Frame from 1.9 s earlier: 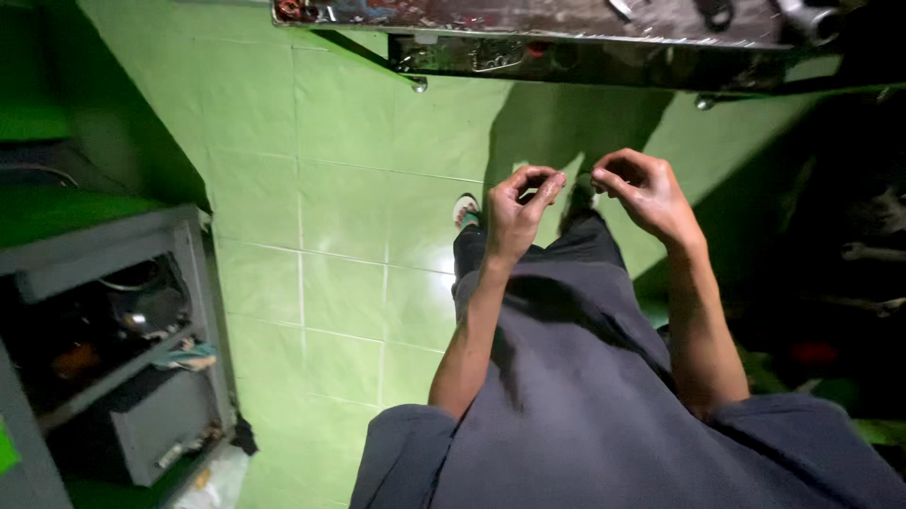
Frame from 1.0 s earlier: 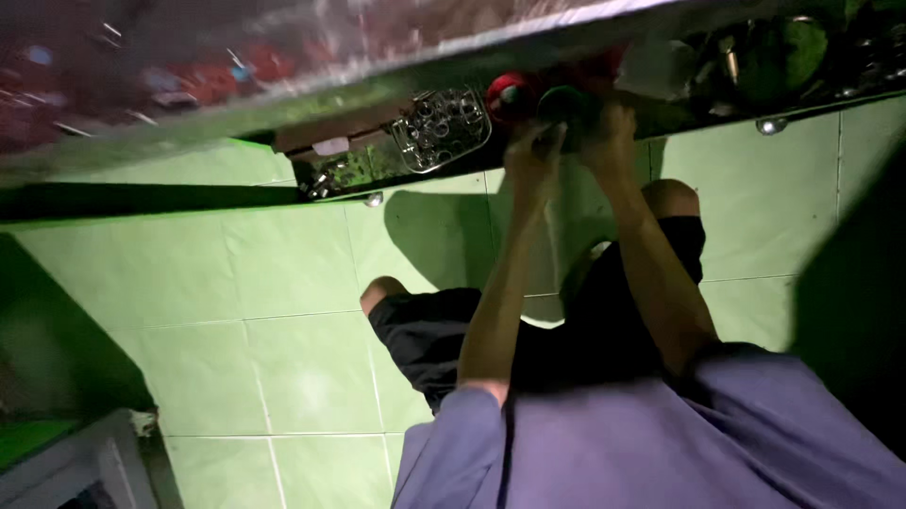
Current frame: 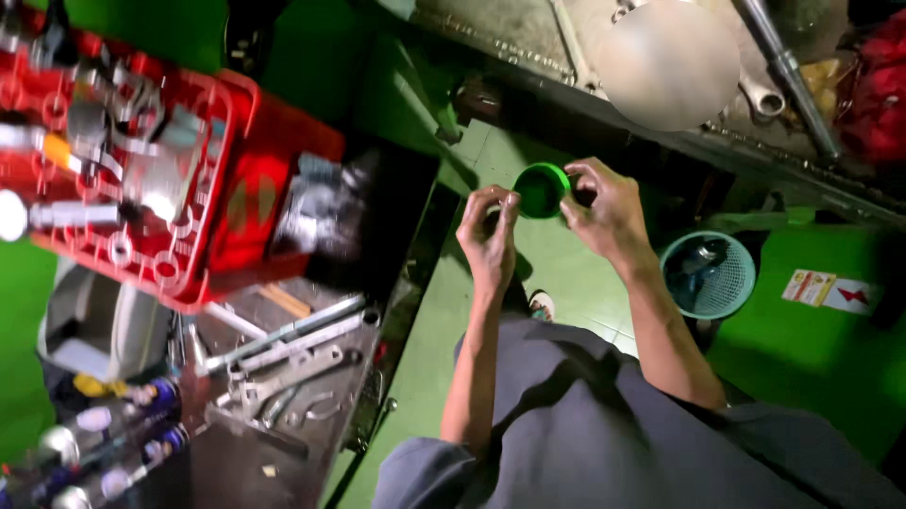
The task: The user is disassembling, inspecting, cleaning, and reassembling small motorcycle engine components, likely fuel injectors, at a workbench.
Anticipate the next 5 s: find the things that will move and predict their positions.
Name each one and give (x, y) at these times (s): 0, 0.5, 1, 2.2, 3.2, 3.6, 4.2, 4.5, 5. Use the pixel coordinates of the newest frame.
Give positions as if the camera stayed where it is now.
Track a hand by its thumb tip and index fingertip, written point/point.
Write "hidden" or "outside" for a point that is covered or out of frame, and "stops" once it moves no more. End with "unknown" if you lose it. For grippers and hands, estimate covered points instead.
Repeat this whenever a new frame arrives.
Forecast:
small green plastic cup: (541, 189) (506, 8) (520, 22) (544, 6) (544, 6) (531, 25) (540, 35) (538, 52) (538, 44)
dial thickness gauge: hidden hidden hidden (179, 136) outside outside outside outside outside
left hand: (516, 197)/(514, 199) outside (490, 35)/(495, 18) (372, 166)/(368, 158) (462, 74)/(462, 63) (539, 35)/(524, 19) (535, 34)/(532, 28) (530, 49)/(523, 45) (525, 52)/(524, 42)
right hand: (566, 196)/(565, 172) (522, 7)/outside (536, 15)/outside (182, 131)/(170, 125) outside outside outside outside outside

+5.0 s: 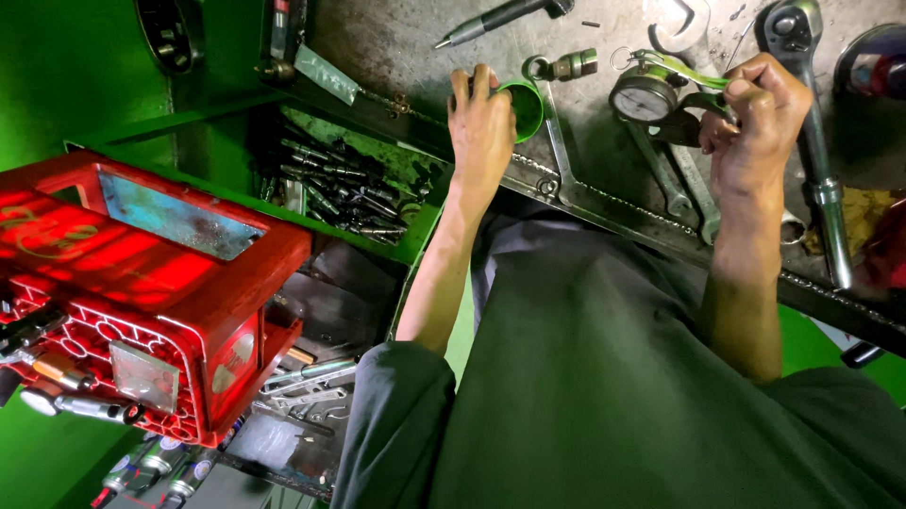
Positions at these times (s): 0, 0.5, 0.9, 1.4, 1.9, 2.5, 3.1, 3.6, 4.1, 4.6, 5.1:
dial thickness gauge: (662, 102) (657, 102) (650, 108) (613, 129) (605, 134) (604, 139) (634, 119) (641, 112) (636, 108) (631, 114) (613, 125)
left hand: (503, 123)/(501, 115) (509, 119)/(500, 115) (512, 129)/(511, 125) (567, 157)/(555, 137) (570, 157)/(557, 148) (573, 156)/(564, 139) (581, 146)/(578, 134) (595, 152)/(589, 125) (603, 155)/(596, 142) (598, 157)/(595, 146) (581, 160)/(577, 146)
right hand: (737, 82)/(741, 101) (731, 83)/(733, 103) (731, 93)/(724, 112) (709, 108)/(699, 114) (700, 121)/(691, 120) (698, 123)/(687, 122) (749, 93)/(725, 104) (786, 79)/(729, 86) (750, 67)/(708, 93) (763, 61)/(707, 103) (723, 91)/(700, 108)

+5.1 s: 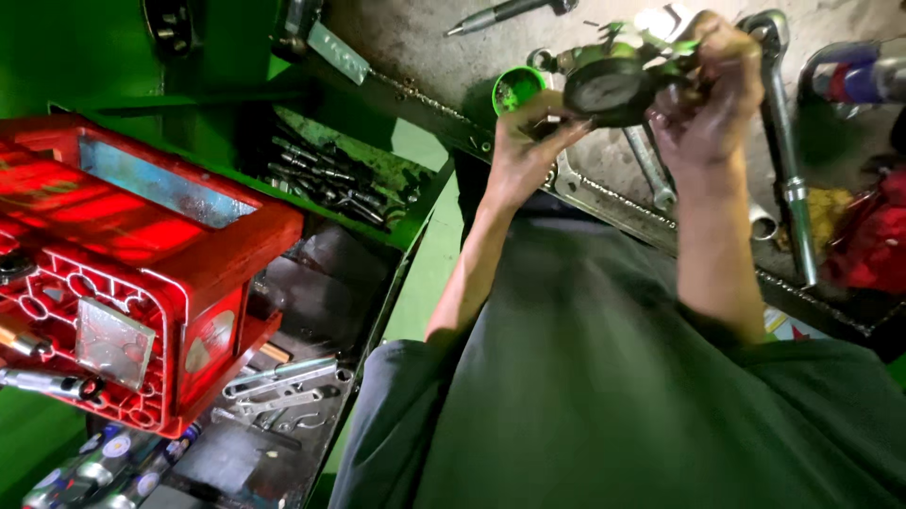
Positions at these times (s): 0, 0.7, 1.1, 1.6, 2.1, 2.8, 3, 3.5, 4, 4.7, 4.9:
small green plastic cup: (517, 91) (517, 91) (503, 65) (461, 56) stops
dial thickness gauge: (620, 82) (729, 98) (734, 134) (736, 126) (738, 132) (758, 142) (763, 138) (734, 131) (735, 132) (741, 133) (743, 129)
slim combination wrench: (562, 163) (562, 163) (562, 163) (562, 163) (552, 80) outside outside outside outside outside (580, 50)
short cylindrical injector part: (565, 61) (565, 61) (565, 61) (565, 61) (565, 61) (599, 65) (575, 74) (561, 129) (639, 133) (663, 139) (663, 139)
left hand: (584, 126)/(581, 114) (496, 138)/(499, 123) (522, 104)/(503, 49) (566, 133)/(535, 130) (519, 130)/(516, 131) (631, 72)/(588, 23) (585, 83)/(582, 60) (566, 140)/(564, 108) (645, 155)/(641, 97) (564, 137)/(557, 113) (541, 126)/(537, 102)
right hand: (724, 42)/(700, 67) (826, 113)/(810, 122) (791, 156)/(773, 177) (811, 143)/(787, 161) (817, 148)/(795, 166) (831, 161)/(809, 180) (833, 158)/(809, 177) (808, 146)/(788, 164) (805, 152)/(789, 170) (815, 156)/(799, 165) (820, 151)/(807, 153)

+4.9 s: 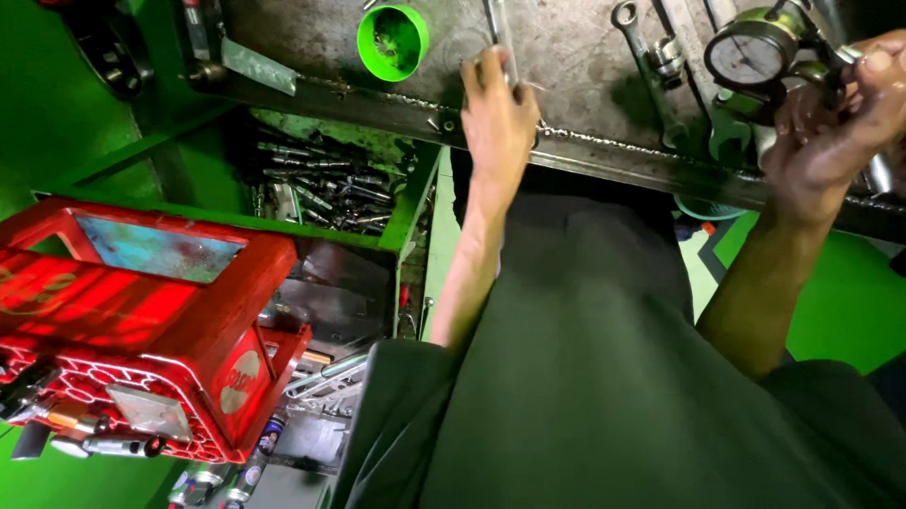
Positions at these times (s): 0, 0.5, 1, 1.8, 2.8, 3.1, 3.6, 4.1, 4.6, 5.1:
dial thickness gauge: (762, 57) (746, 47) (773, 55) (755, 66) (589, 75) stops
slim combination wrench: (504, 48) (556, 80) (578, 84) (578, 84) (578, 84) hidden hidden hidden hidden hidden
left hand: (516, 88)/(503, 63) (549, 144)/(550, 101) (564, 71)/(560, 44) (528, 30)/(523, 8) (553, 224)/(554, 202) (446, 352)/(502, 292) (578, 460)/(629, 435) outside outside outside
right hand: (877, 63)/(862, 61) (853, 44)/(833, 68) (892, 60)/(871, 67) (905, 65)/(838, 84) (634, 199)/(646, 182) (702, 383)/(684, 299) outside/(733, 483) outside outside outside

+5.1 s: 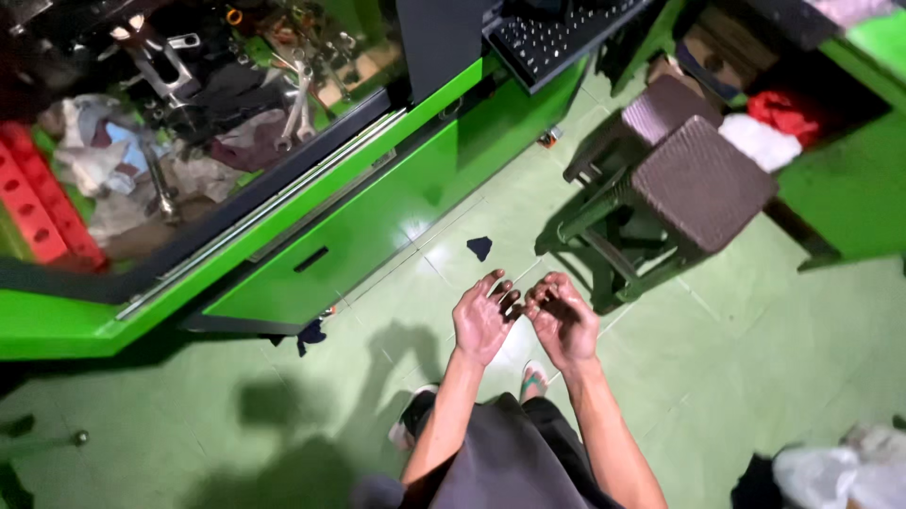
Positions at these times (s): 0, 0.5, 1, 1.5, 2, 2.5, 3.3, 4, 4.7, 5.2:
left hand: (483, 282)/(501, 272) (521, 282)/(533, 266) (403, 374)/(411, 348) outside outside outside outside outside outside outside
right hand: (563, 288)/(547, 278) (598, 259)/(581, 254) (464, 315)/(449, 316) (175, 485)/(168, 492) outside outside outside outside outside outside

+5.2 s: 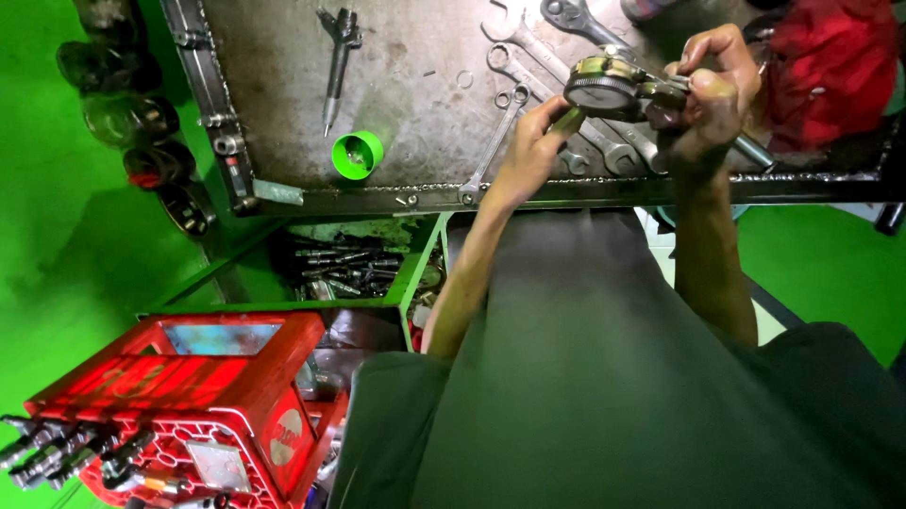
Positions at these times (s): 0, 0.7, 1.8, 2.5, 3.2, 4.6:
dial thickness gauge: (617, 91) (588, 98) (570, 81) (563, 90) (562, 94) (449, 233)
left hand: (576, 117)/(591, 118) (563, 114)/(567, 107) (562, 128)/(567, 128) (560, 132)/(564, 120) (559, 136)/(563, 123) (440, 216)/(452, 206)
right hand: (698, 76)/(689, 69) (669, 72)/(665, 69) (678, 29)/(630, 60) (677, 29)/(625, 69) (674, 29)/(630, 63) (483, 214)/(474, 184)

